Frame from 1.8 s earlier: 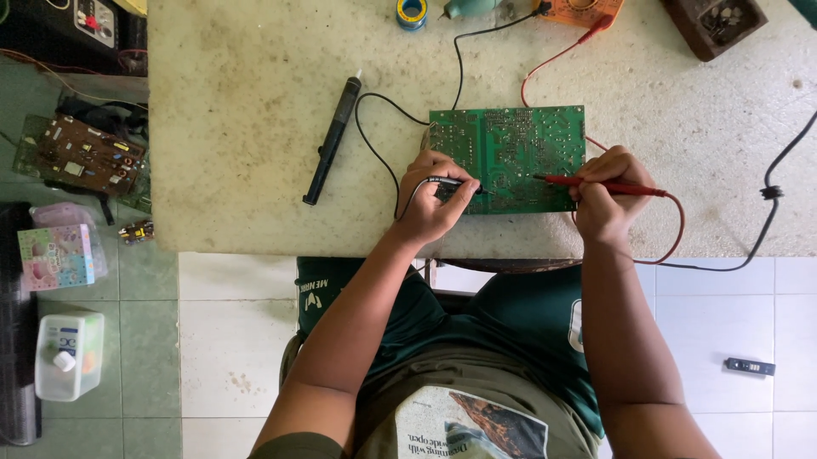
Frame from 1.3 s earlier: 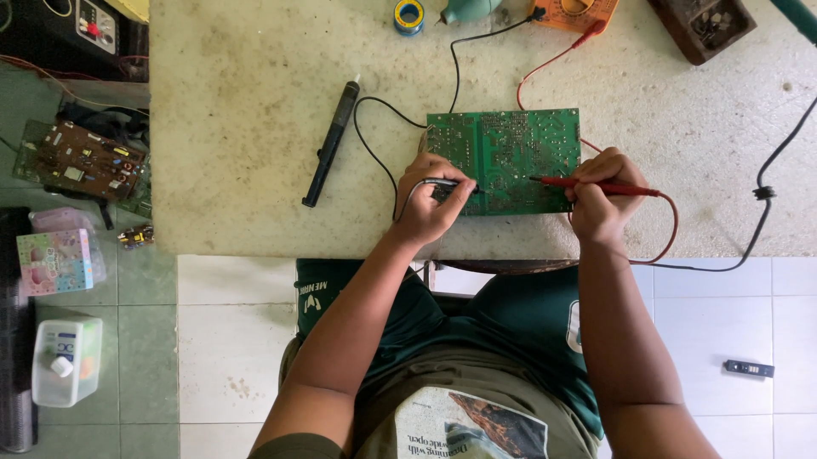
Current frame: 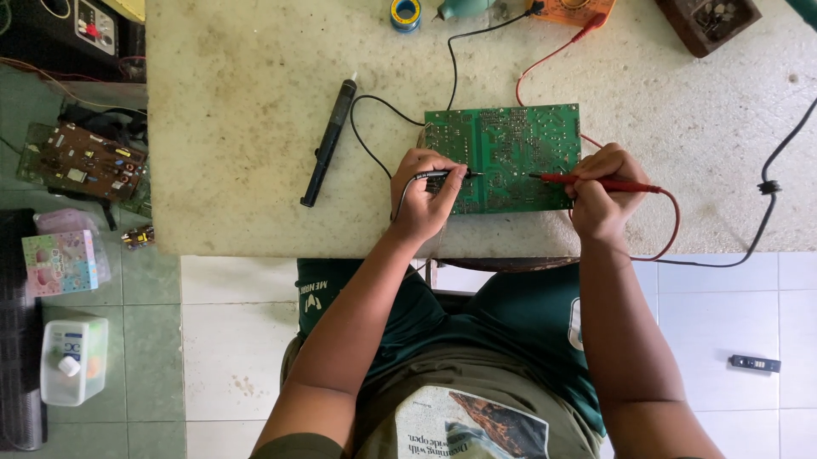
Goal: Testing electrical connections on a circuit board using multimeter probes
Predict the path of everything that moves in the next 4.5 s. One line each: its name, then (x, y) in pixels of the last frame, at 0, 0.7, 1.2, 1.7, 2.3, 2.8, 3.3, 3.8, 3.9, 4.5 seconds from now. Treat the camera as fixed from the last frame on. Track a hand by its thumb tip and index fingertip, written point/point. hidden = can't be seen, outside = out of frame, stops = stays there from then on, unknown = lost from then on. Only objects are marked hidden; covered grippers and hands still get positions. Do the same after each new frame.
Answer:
left hand: (462, 170)/(455, 167) (463, 170)/(456, 168) (463, 170)/(456, 169) (462, 171)/(455, 168) (463, 171)/(456, 168) (472, 174)/(467, 163) (479, 180)/(473, 158) stops
right hand: (590, 185)/(591, 180) (588, 162)/(596, 164) stops

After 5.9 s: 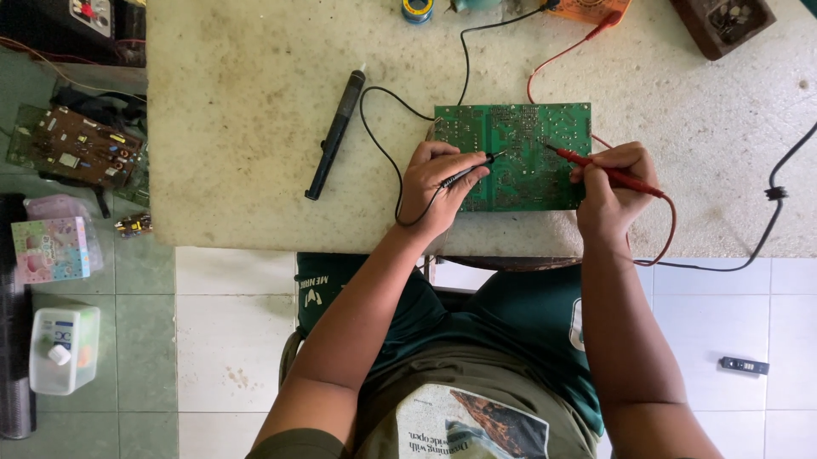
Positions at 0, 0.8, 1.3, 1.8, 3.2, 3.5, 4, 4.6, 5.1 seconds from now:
red multimeter probe: (604, 171) (605, 170) (604, 171) (591, 168) (564, 165) stops
black multimeter probe: (470, 168) (469, 170) (470, 169) (469, 168) (468, 169) (469, 169) (468, 168) (431, 134) (435, 137)
left hand: (486, 173)/(483, 153) (487, 176)/(484, 156) (487, 175)/(483, 155) (487, 174)/(480, 154) (487, 173)/(481, 155) (487, 173)/(481, 156) (485, 172)/(479, 156) (446, 133)/(442, 128) (449, 137)/(444, 129)
right hand: (596, 164)/(603, 165) (596, 163)/(602, 164) (597, 164)/(603, 164) (579, 163)/(588, 162) (554, 162)/(560, 162) (555, 161)/(561, 162) (554, 160)/(562, 161) (557, 155)/(564, 155) (558, 156)/(565, 155)

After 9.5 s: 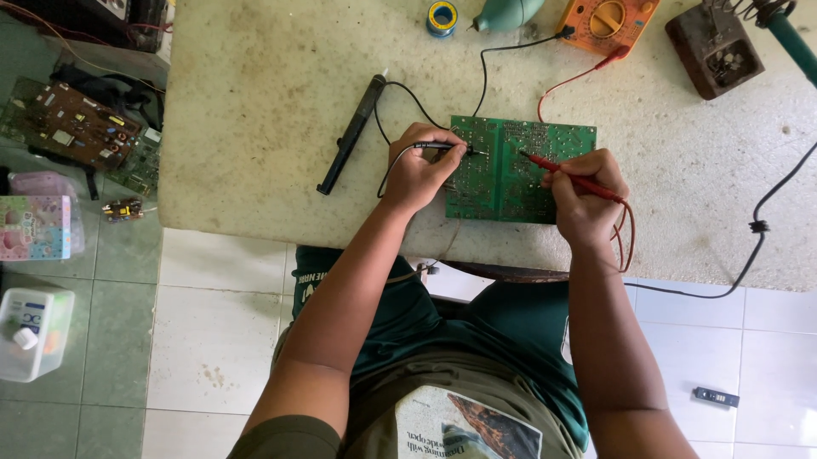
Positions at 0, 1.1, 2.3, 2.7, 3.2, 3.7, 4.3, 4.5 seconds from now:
red multimeter probe: (572, 176) (578, 179) (575, 178) (574, 178) (574, 178) (574, 178) (536, 166) (531, 165)
right hand: (563, 172)/(569, 172) (568, 171)/(576, 174) (564, 173)/(571, 173) (563, 173)/(570, 173) (564, 171)/(570, 172) (563, 173)/(569, 173) (527, 163)/(537, 163) (521, 163)/(531, 163)

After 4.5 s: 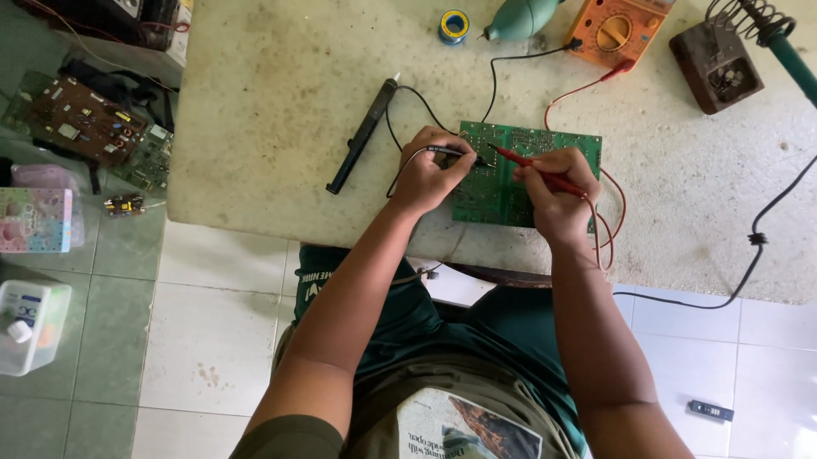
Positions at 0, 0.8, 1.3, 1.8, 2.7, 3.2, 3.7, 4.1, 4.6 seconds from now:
black multimeter probe: (458, 153) (458, 154) (457, 153) (440, 146) stops
left hand: (471, 157)/(468, 152) (473, 158)/(469, 154) (473, 158)/(469, 154) (455, 146)/(450, 143) stops

